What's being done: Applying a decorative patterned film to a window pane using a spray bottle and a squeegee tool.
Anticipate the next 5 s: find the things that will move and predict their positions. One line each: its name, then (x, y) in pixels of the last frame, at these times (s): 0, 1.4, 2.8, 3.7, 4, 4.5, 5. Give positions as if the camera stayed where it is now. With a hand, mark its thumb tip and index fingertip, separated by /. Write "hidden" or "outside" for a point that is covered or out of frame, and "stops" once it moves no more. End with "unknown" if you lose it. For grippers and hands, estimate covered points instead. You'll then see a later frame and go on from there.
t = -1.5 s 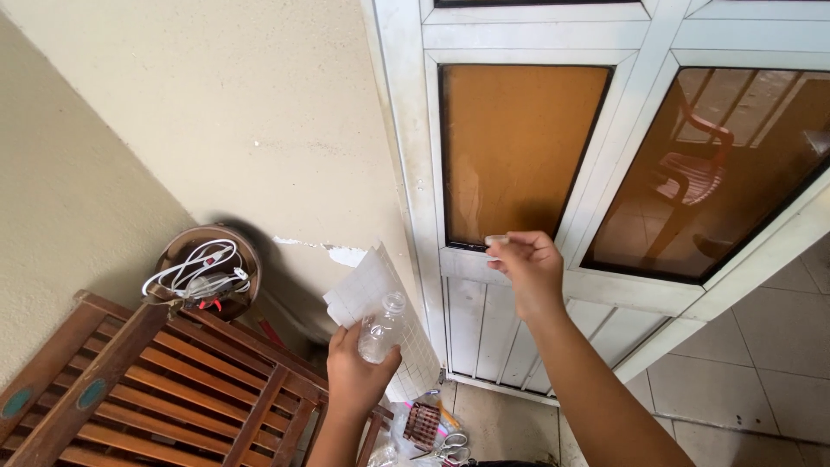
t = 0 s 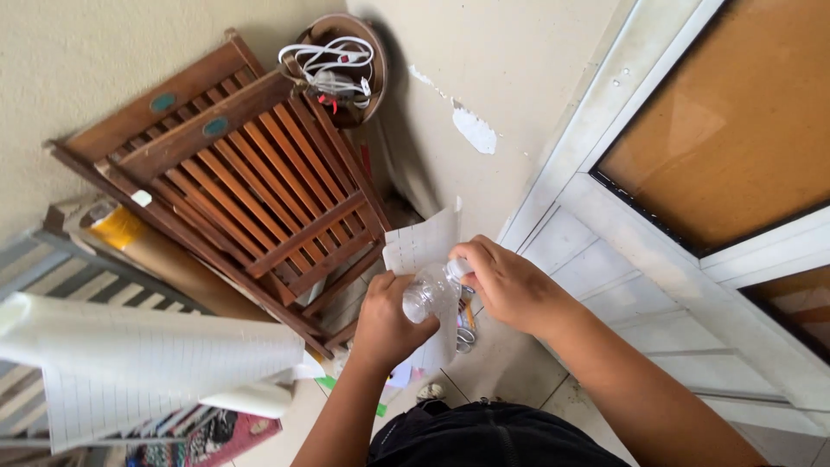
clear plastic bottle: (427, 293) (520, 313) (494, 297) (496, 293) (500, 293) (501, 295) (522, 272)
small translucent bottle cap: (458, 269) (655, 275) (595, 295) (575, 290) (577, 291) (565, 286) (613, 269)
grid-patterned window film sheet: (428, 266) (537, 288) (509, 241) (509, 234) (513, 234) (515, 236) (528, 239)
left hand: (432, 319)/(416, 284) (536, 335)/(517, 301) (487, 281)/(500, 269) (497, 270)/(505, 266) (504, 271)/(508, 267) (499, 274)/(508, 270) (528, 301)/(507, 256)
right hand: (465, 278)/(453, 260) (653, 290)/(656, 269) (591, 314)/(617, 299) (579, 308)/(601, 294) (581, 310)/(602, 295) (573, 302)/(594, 291) (609, 289)/(637, 279)

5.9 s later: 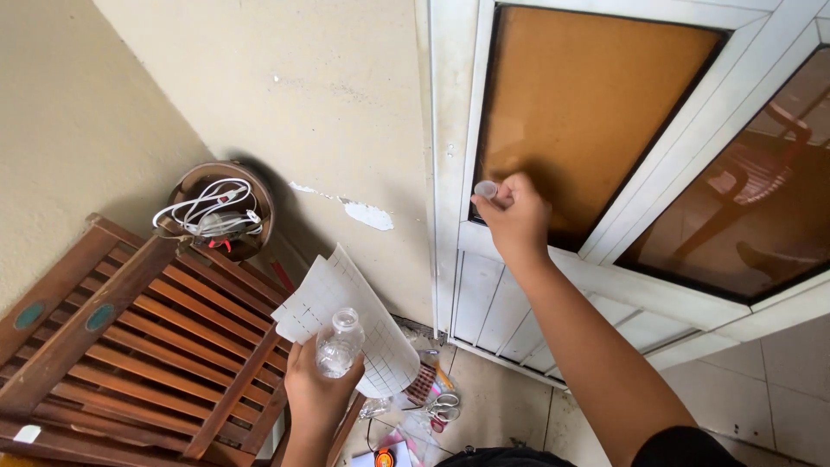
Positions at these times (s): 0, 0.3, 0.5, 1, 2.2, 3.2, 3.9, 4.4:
clear plastic bottle: (338, 346) (324, 355) (318, 354) (316, 353) (357, 336) (362, 344) (405, 353) (426, 362)
small translucent bottle cap: (486, 191) (480, 178) (480, 172) (482, 166) (565, 216) (434, 277) (427, 335) (444, 333)
grid-patterned window film sheet: (350, 318) (338, 328) (332, 326) (332, 329) (375, 319) (366, 324) (400, 315) (411, 326)
left hand: (358, 363)/(330, 331) (344, 371)/(316, 342) (337, 369)/(310, 342) (337, 369)/(309, 343) (374, 355)/(352, 325) (377, 364)/(357, 333) (411, 374)/(396, 335) (432, 381)/(410, 350)
right hand: (478, 199)/(503, 205) (472, 185)/(496, 192) (471, 174)/(497, 186) (474, 166)/(496, 177) (559, 217)/(581, 230) (429, 293)/(444, 274) (438, 343)/(415, 331) (443, 340)/(447, 324)

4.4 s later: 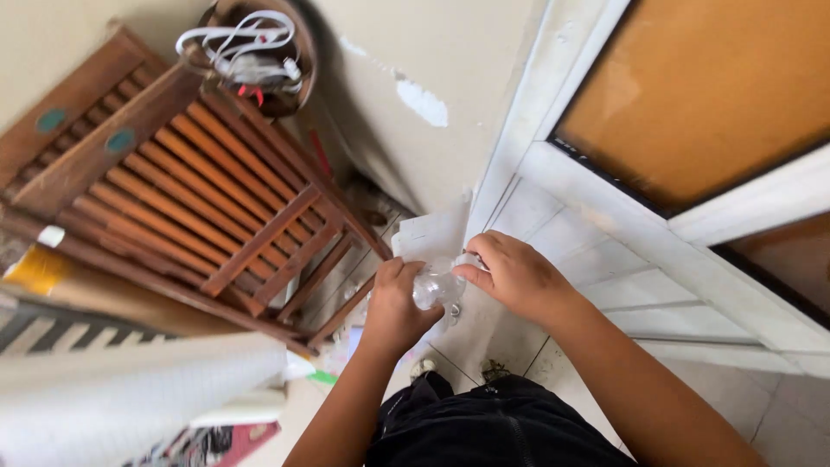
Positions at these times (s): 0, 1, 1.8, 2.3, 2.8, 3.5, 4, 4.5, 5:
clear plastic bottle: (436, 285) (441, 360) (436, 347) (468, 293) (454, 283) hidden hidden hidden hidden
small translucent bottle cap: (466, 263) (463, 340) (457, 327) (474, 294) (467, 281) hidden hidden hidden hidden
grid-patterned window film sheet: (432, 244) (422, 313) (408, 306) (390, 346) (410, 353) (386, 298) (334, 299) (363, 229) (514, 298)
white slotted plastic squeegee: hidden hidden hidden hidden hidden hidden hidden (265, 237) (251, 257)
left hand: (437, 306)/(423, 268) (442, 377)/(422, 352) (452, 356)/(408, 332) (392, 356)/(377, 354) (398, 365)/(388, 364) (375, 316)/(353, 302) (310, 332)/(235, 296) (302, 258)/(223, 191) (215, 230)/(216, 211)
right hand: (462, 271)/(471, 254) (462, 362)/(465, 332) (453, 320)/(478, 341) (468, 301)/(476, 292) (466, 286)/(468, 277) (412, 276)/(405, 268) (386, 261)/(362, 235) (439, 216)/(447, 218) (613, 254)/(618, 241)

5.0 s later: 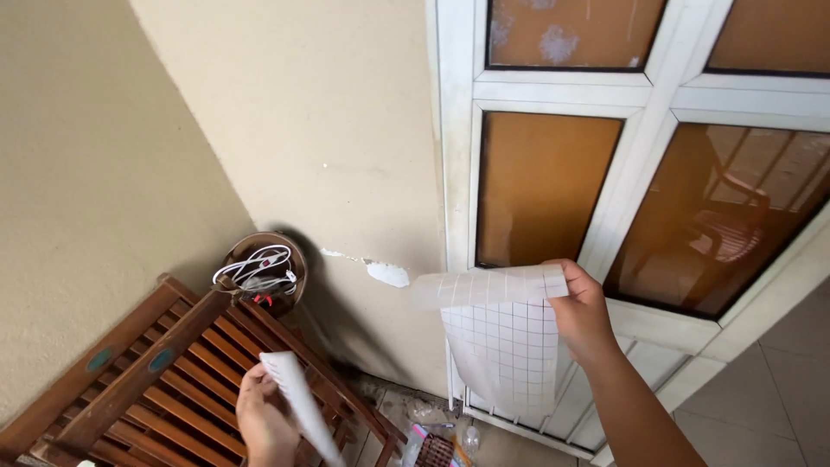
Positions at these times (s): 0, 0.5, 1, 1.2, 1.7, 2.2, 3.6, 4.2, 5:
grid-patterned window film sheet: (502, 335) (520, 313) (540, 243) (542, 218) (539, 191) (539, 187) stops
white slotted plastic squeegee: (301, 405) (415, 365) (469, 274) (469, 253) (482, 215) (484, 210) (496, 203) (500, 200) (502, 199)
left hand: (271, 388)/(271, 371) (444, 292)/(441, 251) (480, 196)/(484, 210) (482, 182)/(486, 190) (488, 146)/(487, 153) (482, 143)/(482, 152) (489, 136)/(486, 149) stops
right hand: (537, 285)/(536, 277) (567, 270)/(561, 261) (595, 219)/(590, 221) (603, 184)/(604, 181) (603, 168)/(605, 170) (605, 163)/(606, 163) (602, 155)/(607, 159) stops

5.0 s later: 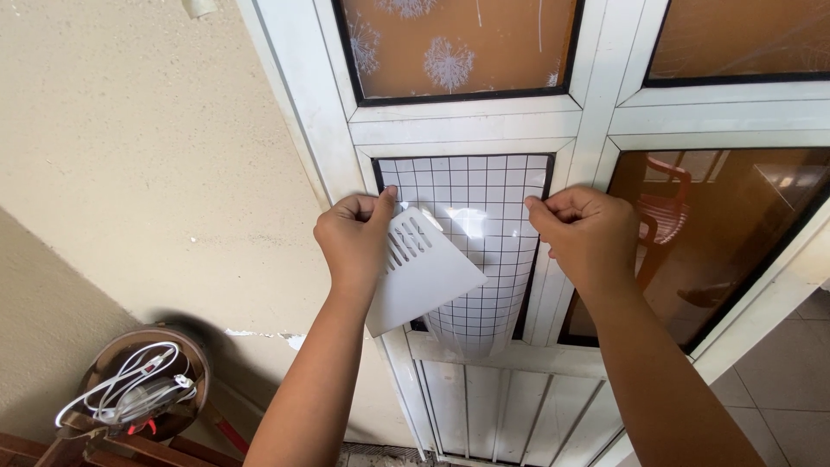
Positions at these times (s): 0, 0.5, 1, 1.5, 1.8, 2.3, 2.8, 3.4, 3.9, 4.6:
white slotted plastic squeegee: (420, 271) (420, 271) (419, 279) (435, 294) (436, 293) (444, 299) (435, 311) (423, 382) (508, 437) (501, 326)
left hand: (386, 193)/(388, 209) (389, 191)/(389, 212) (400, 201)/(390, 223) (441, 218)/(394, 172) (451, 223)/(410, 171) (453, 223)/(415, 170) (418, 229)/(384, 179) (350, 326)/(381, 322) (481, 435)/(488, 423) (378, 244)/(384, 212)
right hand: (533, 207)/(536, 212) (535, 203)/(541, 212) (539, 204)/(547, 214) (532, 200)/(547, 213) (512, 225)/(510, 200) (469, 219)/(473, 169) (480, 231)/(485, 185) (455, 440)/(448, 399) outside/(510, 451) (509, 325)/(474, 304)

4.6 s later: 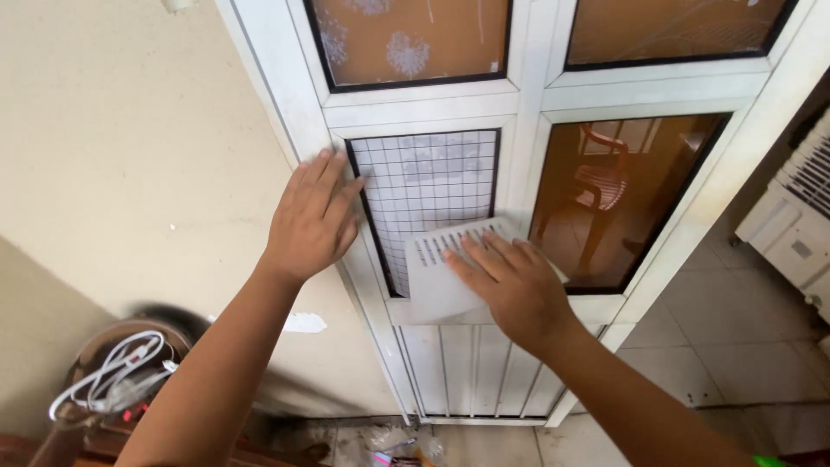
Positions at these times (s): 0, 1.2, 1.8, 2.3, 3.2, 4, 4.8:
white slotted plastic squeegee: (469, 269) (429, 242) (437, 275) (443, 303) (468, 263) (447, 182) (503, 183)
left hand: (359, 209)/(362, 180) (351, 152)/(370, 121) (357, 153)/(374, 120) (362, 157)/(375, 122) (388, 197)/(384, 154) (400, 200)/(388, 153) (399, 201)/(390, 155)
right hand: (476, 268)/(446, 252) (428, 236)/(411, 228) (437, 274)/(421, 266) (449, 309)/(427, 294) (480, 290)/(471, 264) (445, 198)/(450, 188) (502, 200)/(509, 184)

